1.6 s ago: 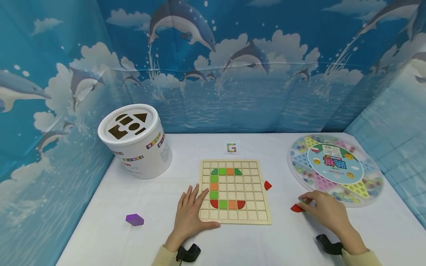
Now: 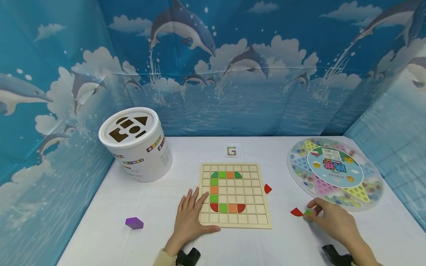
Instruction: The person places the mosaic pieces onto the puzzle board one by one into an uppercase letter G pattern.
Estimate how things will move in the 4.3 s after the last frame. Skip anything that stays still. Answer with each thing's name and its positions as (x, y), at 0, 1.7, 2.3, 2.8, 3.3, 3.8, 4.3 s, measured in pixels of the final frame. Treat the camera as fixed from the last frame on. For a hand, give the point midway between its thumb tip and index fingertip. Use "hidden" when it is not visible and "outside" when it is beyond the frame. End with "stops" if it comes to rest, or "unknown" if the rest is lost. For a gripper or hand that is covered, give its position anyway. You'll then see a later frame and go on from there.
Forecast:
light green square tile: (308, 214) (241, 198) stops
right hand: (312, 214) (248, 197) (249, 200) (250, 201) (272, 192) (275, 190) (275, 189)

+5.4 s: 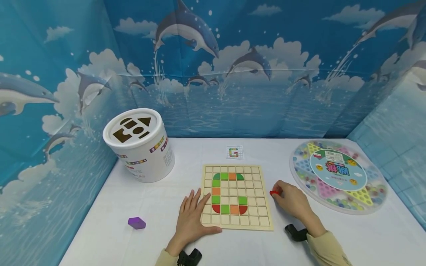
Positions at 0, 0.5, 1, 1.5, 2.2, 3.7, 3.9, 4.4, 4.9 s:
red quarter-circle tile: (274, 192) (268, 184) (250, 180) (246, 184) (242, 187) (242, 192) stops
right hand: (280, 194) (270, 185) (255, 181) (250, 186) (248, 188) (253, 195) (267, 196) (302, 213) (303, 217)

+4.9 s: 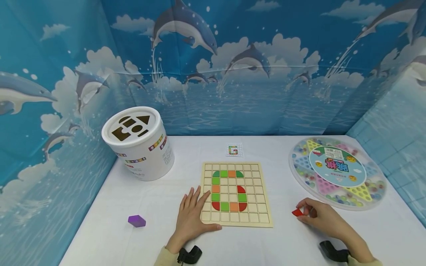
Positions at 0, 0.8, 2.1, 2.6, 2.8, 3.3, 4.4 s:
red quarter-circle tile: (298, 213) (300, 214) (251, 187) (236, 185) (233, 187) stops
right hand: (302, 214) (303, 217) (254, 189) (241, 187) stops

